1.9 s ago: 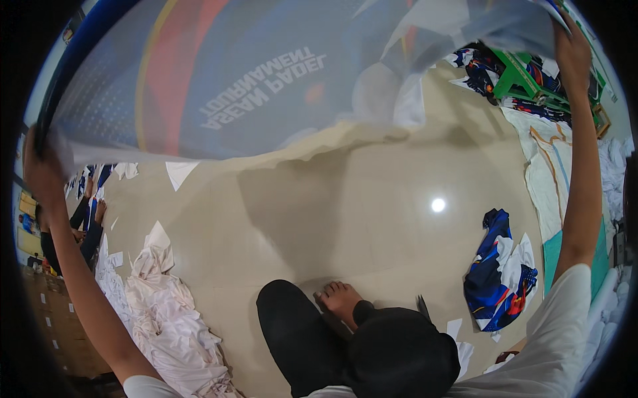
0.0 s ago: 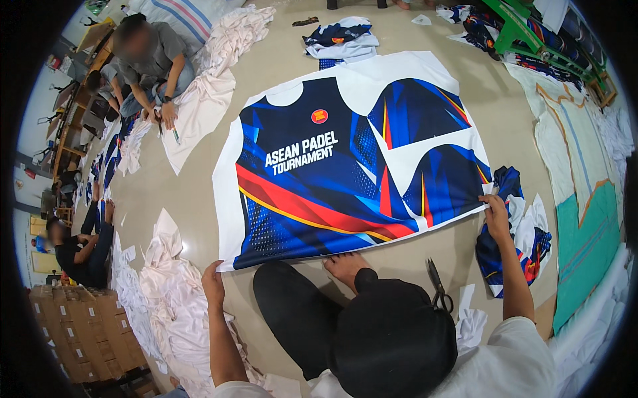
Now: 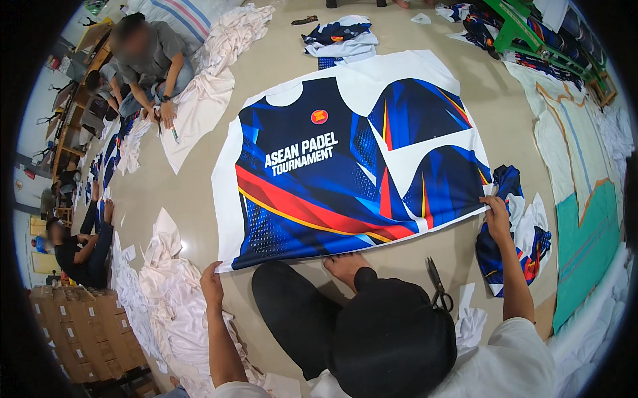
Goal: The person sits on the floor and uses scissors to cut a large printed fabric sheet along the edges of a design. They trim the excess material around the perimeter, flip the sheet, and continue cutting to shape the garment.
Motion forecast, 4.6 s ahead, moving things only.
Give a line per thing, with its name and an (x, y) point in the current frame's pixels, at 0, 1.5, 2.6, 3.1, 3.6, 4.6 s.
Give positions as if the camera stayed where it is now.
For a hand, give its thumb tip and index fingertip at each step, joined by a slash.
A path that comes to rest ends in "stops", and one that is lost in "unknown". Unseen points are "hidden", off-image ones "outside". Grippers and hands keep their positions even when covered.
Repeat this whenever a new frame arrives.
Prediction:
printed jersey fabric sheet: (344, 164) (338, 143) (338, 143) (342, 136) stops
black scissors: (439, 287) (439, 287) (439, 287) (439, 287) (439, 287) (447, 274)
left hand: (215, 273)/(219, 262) (216, 210)/(214, 213) (248, 211)/(233, 204) unknown
right hand: (489, 211)/(483, 200) (419, 124)/(427, 127) (406, 156)/(408, 139) (403, 164)/(407, 144) (401, 159)/(404, 140) (446, 267)/(451, 254)

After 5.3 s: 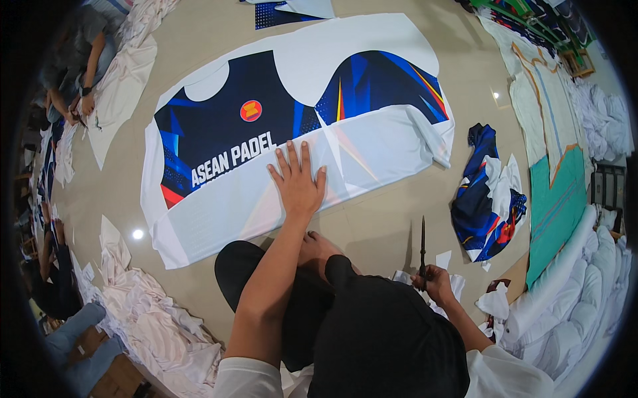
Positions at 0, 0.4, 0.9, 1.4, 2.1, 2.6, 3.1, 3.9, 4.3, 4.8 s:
black scissors: (423, 255) (381, 246) (364, 228) (361, 222) (362, 223) (362, 221) (357, 213) (353, 202) (352, 200) (351, 195)
right hand: (413, 278)/(420, 278) (381, 261)/(385, 270) (361, 246)/(365, 254) (359, 241)/(363, 249) (360, 244)/(365, 252) (360, 241)/(365, 250) (355, 234)/(361, 243) (353, 224)/(358, 233) (352, 222)/(358, 231) (349, 216)/(357, 227)

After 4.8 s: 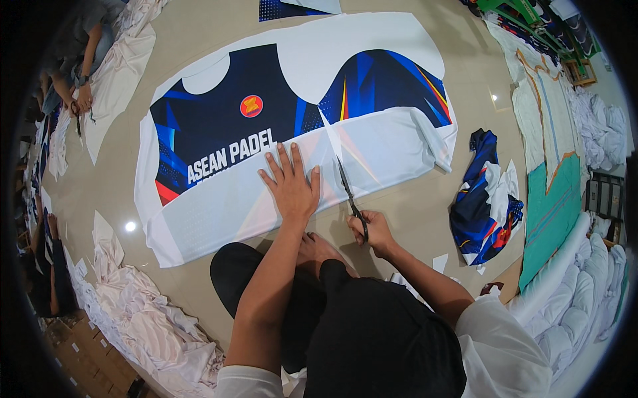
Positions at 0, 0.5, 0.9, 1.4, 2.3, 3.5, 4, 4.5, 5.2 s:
black scissors: (351, 198) (347, 188) (347, 186) (344, 176) (340, 168) (337, 156) (335, 149) (334, 146) (332, 140)
right hand: (347, 218)/(355, 228) (345, 209)/(351, 219) (345, 208)/(351, 217) (342, 198)/(348, 208) (338, 188)/(344, 198) (335, 178)/(341, 187) (335, 170)/(339, 180) (332, 168)/(338, 176) (330, 160)/(336, 170)

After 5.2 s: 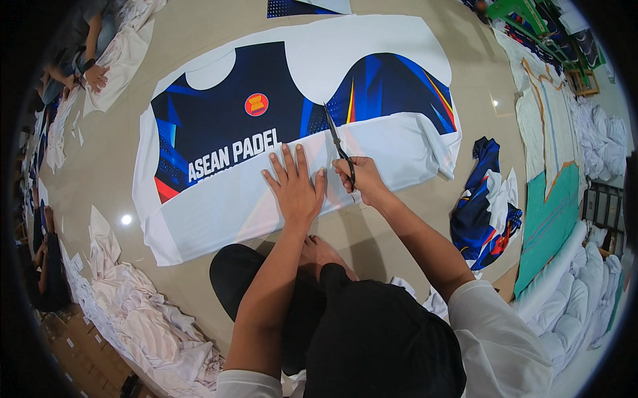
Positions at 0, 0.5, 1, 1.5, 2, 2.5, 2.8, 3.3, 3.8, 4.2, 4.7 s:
black scissors: (337, 142) (338, 142) (338, 141) (351, 133) (363, 116) (359, 115) (358, 114) (358, 115) (356, 117) (350, 115) (346, 117)
right hand: (335, 163)/(340, 173) (335, 164)/(340, 172) (336, 163)/(342, 172) (357, 151)/(365, 161) (378, 132)/(387, 134) (378, 130)/(388, 130) (376, 130)/(386, 130) (376, 130)/(386, 131) (374, 133)/(384, 135) (364, 130)/(374, 134) (359, 132)/(368, 136)

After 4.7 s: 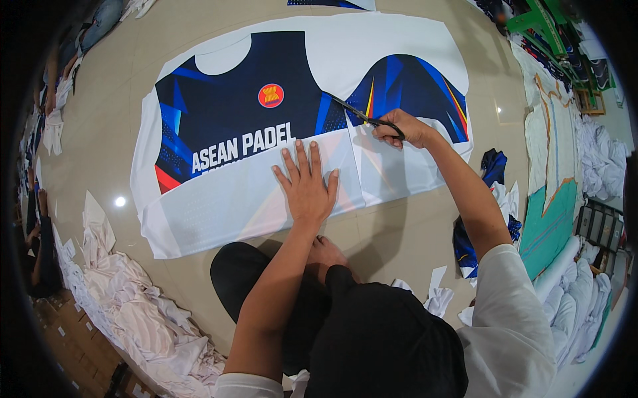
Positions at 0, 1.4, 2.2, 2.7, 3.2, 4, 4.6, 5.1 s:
black scissors: (362, 116) (346, 120) (341, 119) (336, 116) (331, 108) (324, 102) (320, 97) (318, 97)
right hand: (374, 133)/(382, 139) (350, 140)/(358, 149) (345, 139)/(352, 146) (337, 134)/(345, 145) (329, 125)/(336, 136) (321, 120)/(327, 132) (314, 115)/(319, 125) (312, 115)/(317, 125)

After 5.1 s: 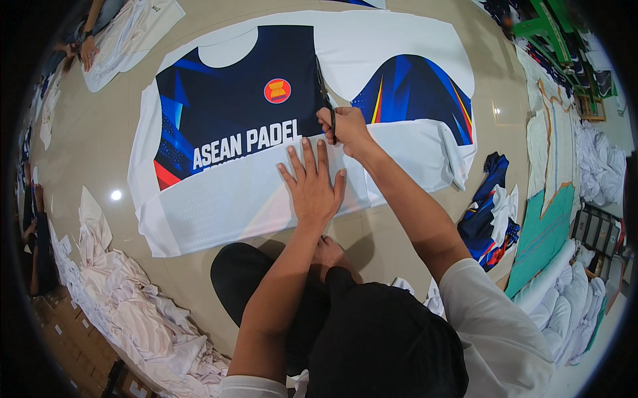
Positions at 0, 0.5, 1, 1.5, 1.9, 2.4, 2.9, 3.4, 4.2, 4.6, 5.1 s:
black scissors: (325, 94) (321, 84) (319, 81) (319, 72) (318, 68) (317, 63) (315, 55) (317, 46) (348, 22) (444, 92) (394, 132)
blue and white sleeve fabric piece: hidden hidden hidden hidden hidden hidden hidden hidden (409, 105) (430, 116) (456, 128)
right hand: (318, 112)/(322, 122) (311, 98)/(317, 108) (309, 96)/(316, 105) (309, 87)/(313, 97) (307, 81)/(312, 91) (306, 77)/(309, 87) (303, 66)/(308, 75) (304, 56)/(308, 66) (342, 49)/(358, 54) (435, 105)/(454, 102) (383, 147)/(399, 135)

